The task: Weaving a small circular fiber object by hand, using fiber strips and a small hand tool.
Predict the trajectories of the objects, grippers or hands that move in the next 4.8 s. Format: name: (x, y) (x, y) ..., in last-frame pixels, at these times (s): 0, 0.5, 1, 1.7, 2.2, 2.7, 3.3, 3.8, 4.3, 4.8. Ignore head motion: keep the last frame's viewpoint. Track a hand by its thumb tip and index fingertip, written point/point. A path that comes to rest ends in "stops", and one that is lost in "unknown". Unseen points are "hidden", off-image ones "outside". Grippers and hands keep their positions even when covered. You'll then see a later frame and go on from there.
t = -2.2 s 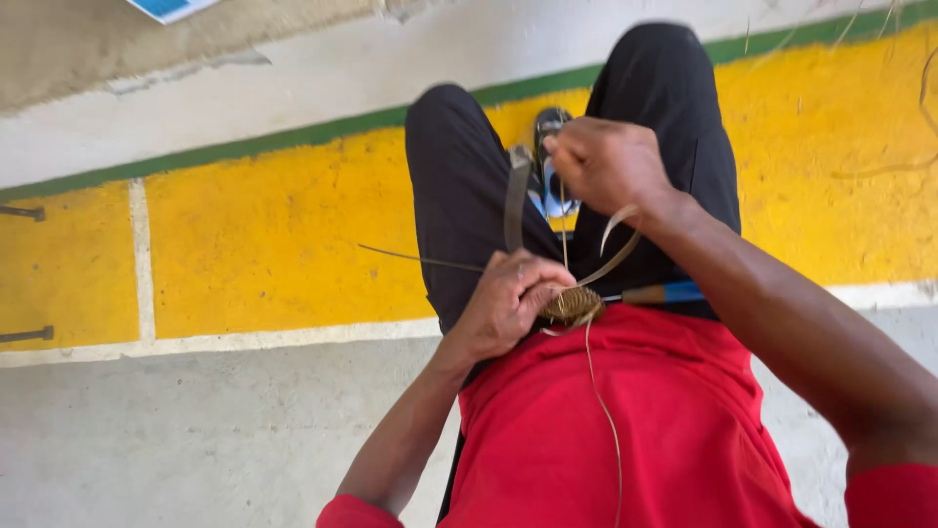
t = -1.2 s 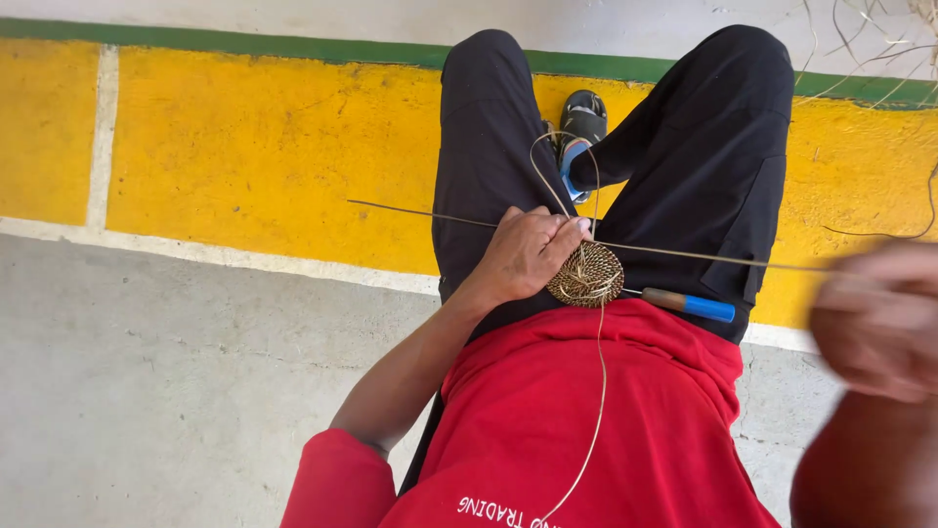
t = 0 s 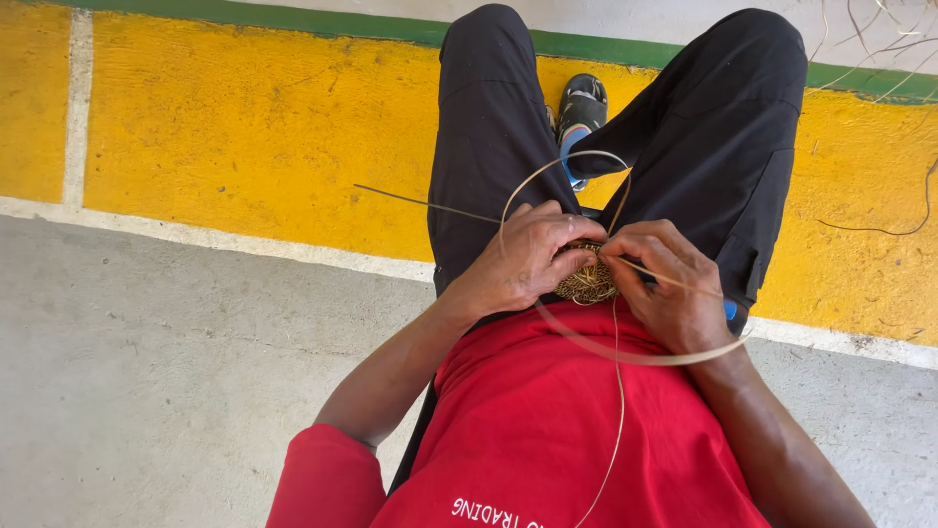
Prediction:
small round woven fiber disc: (585, 274) (589, 286) (596, 300) (568, 286) (558, 282) (559, 282) (585, 270) (599, 277) (588, 283) (584, 281)
long tan fiber strip: (630, 356) (524, 415) (584, 510) (609, 373) (617, 404) (604, 398) (680, 305) (620, 345) (703, 138) (674, 150)
left hand: (595, 261)/(604, 239) (580, 278)/(609, 247) (582, 303)/(627, 277) (548, 299)/(550, 275) (539, 277)/(520, 251) (564, 285)/(540, 272) (577, 257)/(579, 251) (594, 262)/(611, 252) (581, 261)/(597, 249) (581, 263)/(597, 253)
right hand: (605, 263)/(611, 248) (617, 280)/(614, 263) (602, 293)/(593, 287) (599, 309)/(596, 288) (591, 304)/(588, 284) (593, 286)/(594, 270) (613, 226)/(612, 223) (613, 224)/(605, 224) (615, 207)/(606, 213) (621, 186)/(616, 187)

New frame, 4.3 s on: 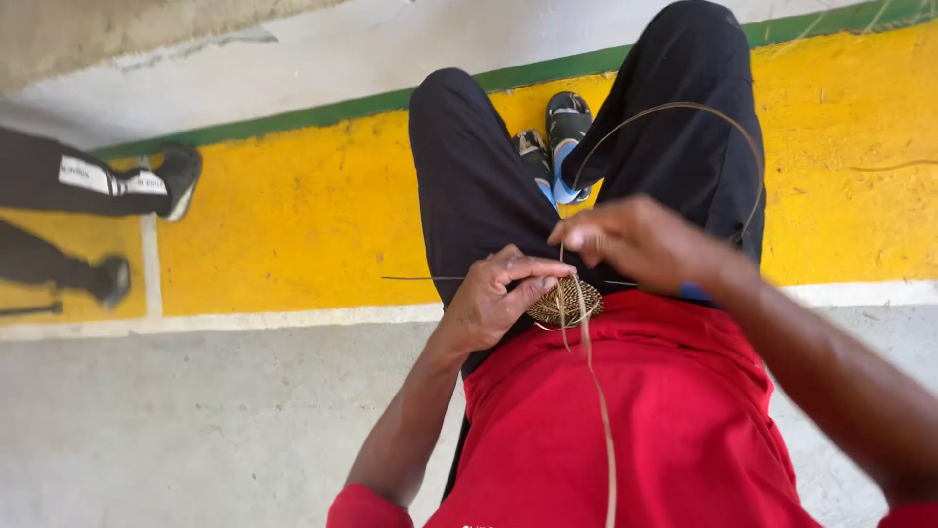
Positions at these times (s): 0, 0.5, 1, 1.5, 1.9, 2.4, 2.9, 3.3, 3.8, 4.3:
small round woven fiber disc: (566, 299) (562, 297) (571, 313) (563, 300) (551, 303) (549, 302) (555, 301) (555, 286) (550, 267) (551, 242)
awl with blue and wood handle: (677, 289) (677, 289) (677, 289) (677, 289) (668, 297) (659, 304) (618, 312) (604, 311) (605, 317) (613, 260)
long tan fiber strip: (586, 161) (568, 176) (544, 133) (502, 169) (466, 200) (602, 311) (622, 188) stops
left hand: (555, 280)/(568, 265) (554, 282)/(568, 269) (560, 293)/(573, 283) (552, 269)/(564, 270) (547, 271)/(558, 269) (543, 291)/(549, 266) (559, 291)/(540, 280) (557, 286)/(539, 275) (556, 280)/(547, 272) (507, 308)/(443, 280)
right hand: (572, 224)/(570, 231) (572, 204)/(572, 205) (569, 132)/(599, 158) unknown

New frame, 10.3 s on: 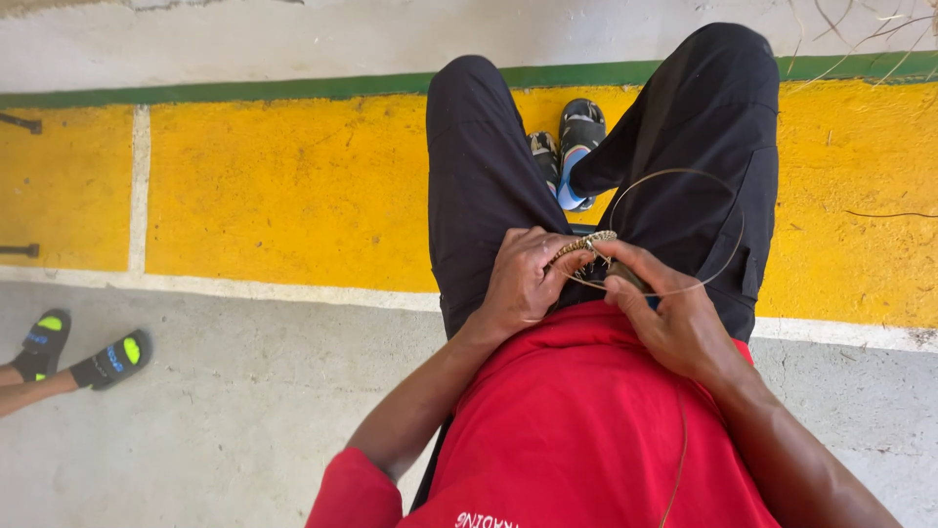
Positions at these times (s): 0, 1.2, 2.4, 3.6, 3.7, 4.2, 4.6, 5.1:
small round woven fiber disc: (583, 245) (591, 249) (585, 280) (597, 247) (597, 248) (597, 238) (563, 215) (573, 257)
awl with blue and wood handle: (627, 277) (627, 279) (646, 306) (618, 319) (620, 320) (616, 314) (636, 292) (677, 317)
left hand: (589, 259)/(590, 246) (581, 257)/(582, 243) (574, 266)/(575, 248) (587, 264)/(589, 248) (585, 263)/(586, 247) (584, 261)/(582, 245) (552, 213)/(545, 205) (552, 242)/(554, 235)
right hand: (606, 286)/(597, 248) (606, 293)/(599, 255) (644, 320)/(644, 275) (612, 310)/(604, 274) (611, 312)/(601, 272) (610, 302)/(598, 266) (637, 309)/(627, 267) (655, 293)/(664, 277)

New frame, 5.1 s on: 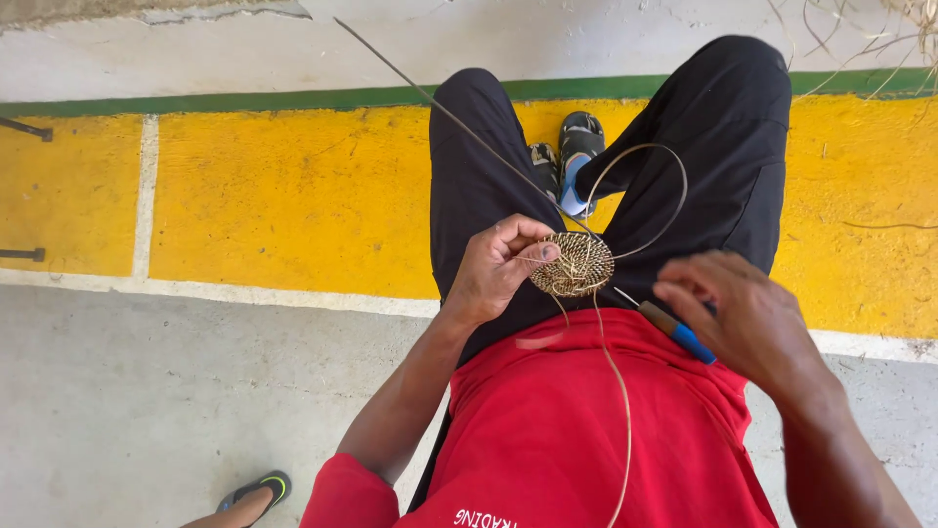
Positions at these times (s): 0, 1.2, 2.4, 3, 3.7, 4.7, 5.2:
small round woven fiber disc: (573, 264) (549, 295) (568, 297) (562, 292) (566, 297) (572, 289) (571, 288)
long tan fiber strip: (677, 158) (608, 319) (633, 268) (621, 237) (607, 199) (637, 83) (747, 107)
left hand: (552, 249)/(554, 242) (563, 308)/(535, 294) (565, 287)/(577, 275) (566, 265)/(574, 264) (569, 270)/(573, 276) (575, 278)/(574, 263) (580, 285)/(580, 261)
right hand: (654, 301)/(663, 285) (576, 317)/(587, 303) (650, 212)/(644, 231) unknown

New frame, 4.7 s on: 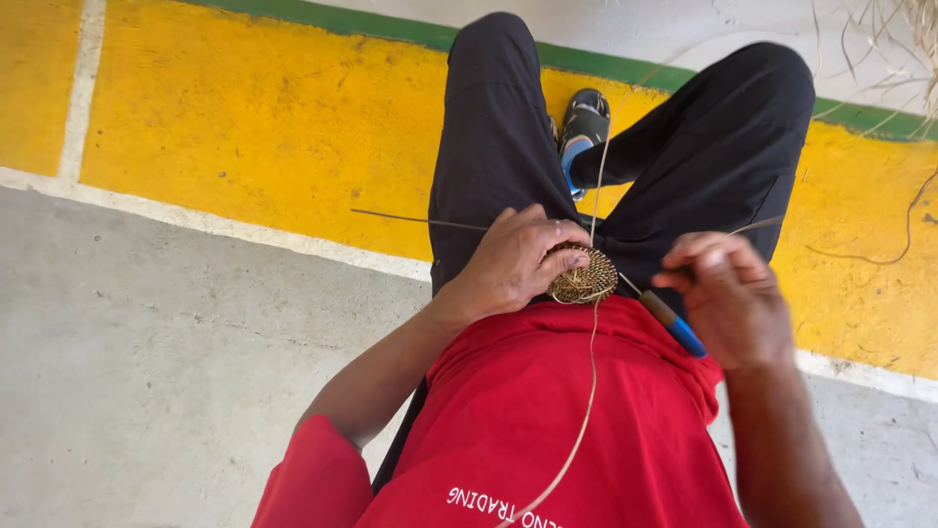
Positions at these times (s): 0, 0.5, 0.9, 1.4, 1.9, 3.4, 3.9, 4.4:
small round woven fiber disc: (582, 274) (582, 274) (581, 276) (588, 290) (591, 297) (603, 287) (610, 288) (600, 273)
long tan fiber strip: (689, 66) (819, 112) (768, 148) (780, 494) (646, 410) (666, 118) (662, 166) hidden
left hand: (588, 263)/(587, 247) (592, 272)/(595, 247) (591, 276)/(596, 241) (569, 285)/(607, 257) (581, 280)/(587, 274) (599, 273)/(618, 267) (604, 277)/(624, 270) (599, 247)/(599, 236)
right hand: (723, 249)/(708, 246) (607, 275)/(610, 263) (599, 277)/(601, 263) (627, 277)/(622, 259) (623, 237)/(621, 238) (702, 124)/(691, 135) (711, 79)/(722, 120) unknown

